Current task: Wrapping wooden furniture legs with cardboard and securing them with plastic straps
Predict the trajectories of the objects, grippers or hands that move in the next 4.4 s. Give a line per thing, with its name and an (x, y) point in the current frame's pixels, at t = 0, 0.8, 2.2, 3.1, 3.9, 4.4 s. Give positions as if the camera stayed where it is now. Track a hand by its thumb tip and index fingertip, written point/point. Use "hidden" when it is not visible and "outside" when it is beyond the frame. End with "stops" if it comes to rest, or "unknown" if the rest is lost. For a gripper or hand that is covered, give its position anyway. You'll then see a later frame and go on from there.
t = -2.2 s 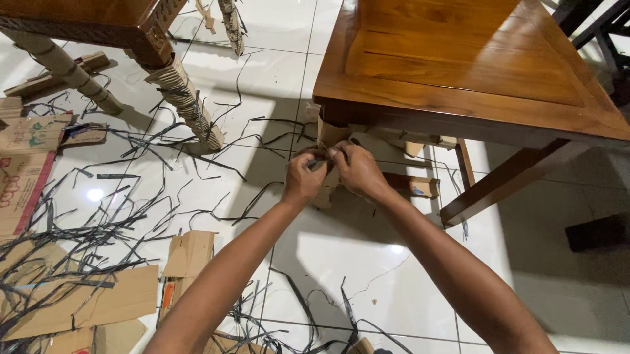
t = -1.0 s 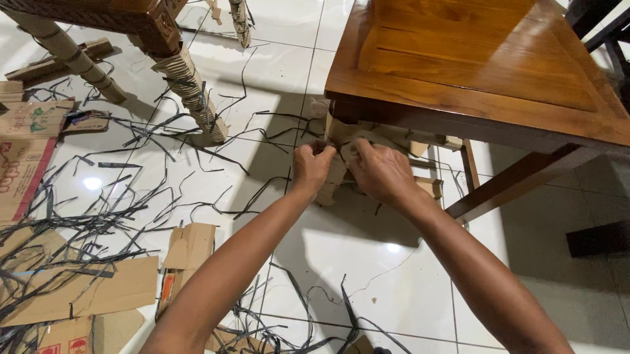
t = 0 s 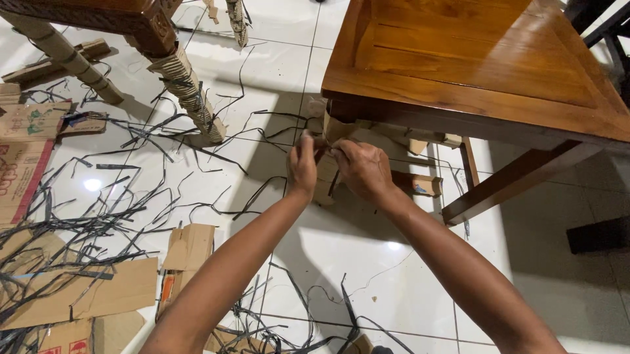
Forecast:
left hand: (310, 137)/(309, 143) (325, 142)/(328, 153) (312, 145)/(313, 151) (322, 139)/(314, 158) (321, 112)/(322, 130) (322, 111)/(320, 130)
right hand: (334, 150)/(335, 149) (336, 148)/(340, 157) (342, 148)/(340, 149) (357, 153)/(366, 168) (339, 155)/(334, 156) (341, 157)/(337, 156)

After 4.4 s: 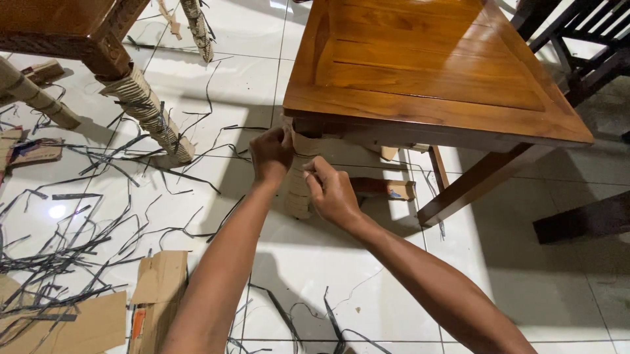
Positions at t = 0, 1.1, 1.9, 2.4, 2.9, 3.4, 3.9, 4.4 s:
black plastic strap: (304, 156) (290, 154) (290, 154) (290, 153) (291, 153) (292, 155) (293, 154) (302, 161)
left hand: (287, 127)/(287, 146) (288, 158)/(284, 169) (286, 152)/(281, 148) (283, 156)/(278, 148) (283, 152)/(277, 149) (285, 158)/(282, 154) (289, 158)/(288, 155) (287, 153)/(287, 152)
right hand: (308, 174)/(305, 173) (298, 163)/(289, 154) (291, 164)/(291, 160) (298, 160)/(297, 154) (299, 167)/(297, 167) (297, 160)/(296, 158) (297, 163)/(299, 163) (309, 171)/(312, 170)

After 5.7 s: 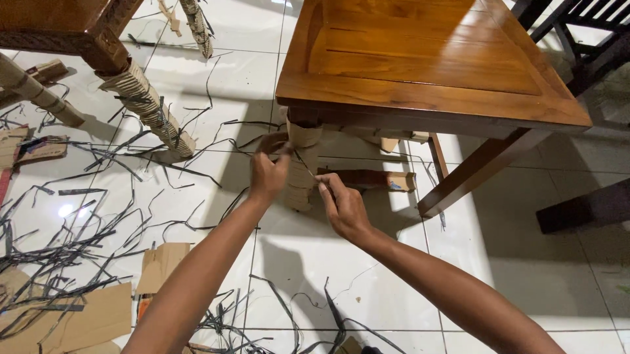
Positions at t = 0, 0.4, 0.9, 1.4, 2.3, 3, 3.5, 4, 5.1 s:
short black plastic strap: hidden hidden hidden (255, 226) (251, 239) (304, 236) (318, 279) stops
folded cardboard strip with orange mark: (160, 280) (160, 280) (160, 280) (160, 280) (160, 280) (160, 280) (160, 280) (143, 322) (142, 308)
left hand: (292, 141)/(286, 135) (303, 156)/(289, 131) (302, 160)/(292, 139) (286, 193)/(277, 182) (240, 278)/(238, 262) (281, 258)/(289, 242) outside/(281, 328) outside (198, 341)/(212, 330)
right hand: (324, 187)/(317, 182) (317, 207)/(312, 201) (325, 231)/(329, 232) (324, 247)/(322, 245) (315, 254)/(314, 252) (315, 244)/(314, 246) (317, 264)/(319, 266) (312, 267)/(313, 267) (254, 277)/(258, 276)

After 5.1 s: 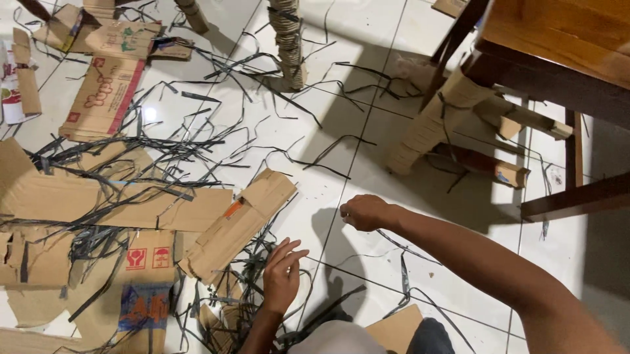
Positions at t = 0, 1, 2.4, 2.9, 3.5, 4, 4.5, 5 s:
black plastic strap: (296, 105) (294, 108) (311, 166) (386, 167) (455, 198) (425, 163) (436, 169) (428, 167)
left hand: (294, 257)/(308, 252) (275, 245)/(265, 223) (338, 186)/(343, 184) (393, 165)/(392, 164) (432, 144)/(414, 110) (436, 150)/(416, 127) (444, 141)/(424, 124) (421, 149)/(415, 124)
right hand: (345, 219)/(346, 219) (323, 136)/(314, 129) (430, 208)/(426, 208) (409, 198)/(411, 181) (455, 193)/(454, 194) (454, 142)/(453, 139) (430, 141)/(440, 131) (418, 146)/(426, 138)

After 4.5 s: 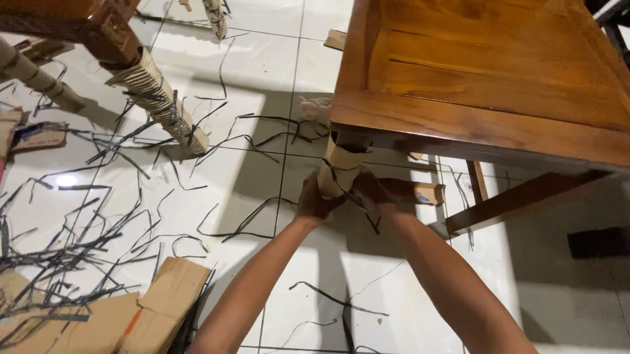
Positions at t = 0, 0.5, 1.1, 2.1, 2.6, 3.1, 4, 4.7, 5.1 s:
black plastic strap: (362, 208) (356, 204) (350, 199) (334, 215) (321, 209) (329, 210) (320, 205) (316, 203) (314, 198)
left hand: (352, 195)/(331, 178) (338, 200)/(326, 174) (316, 183)/(312, 164) (322, 203)/(318, 200) (322, 206)/(322, 212) (319, 214)/(313, 228) (308, 212)/(300, 220) (306, 197)/(311, 205) (316, 194)/(316, 200)
right hand: (344, 189)/(354, 175) (338, 192)/(345, 180) (337, 192)/(342, 181) (342, 224)/(350, 227) (325, 222)/(333, 227) (335, 211)/(344, 216) (316, 211)/(334, 220) (311, 209)/(332, 209) (318, 218)/(323, 206)

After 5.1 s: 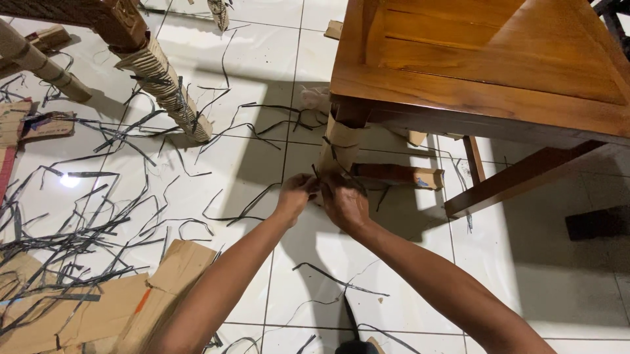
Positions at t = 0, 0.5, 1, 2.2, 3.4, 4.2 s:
left hand: (322, 175)/(321, 182) (322, 174)/(322, 183) (315, 190)/(315, 181) (311, 178)/(313, 172) (313, 179)/(315, 180) (311, 175)/(307, 175)
right hand: (323, 198)/(328, 187) (322, 191)/(324, 182) (323, 193)/(335, 203) (329, 196)/(332, 203) (325, 193)/(329, 201) (315, 191)/(325, 186)

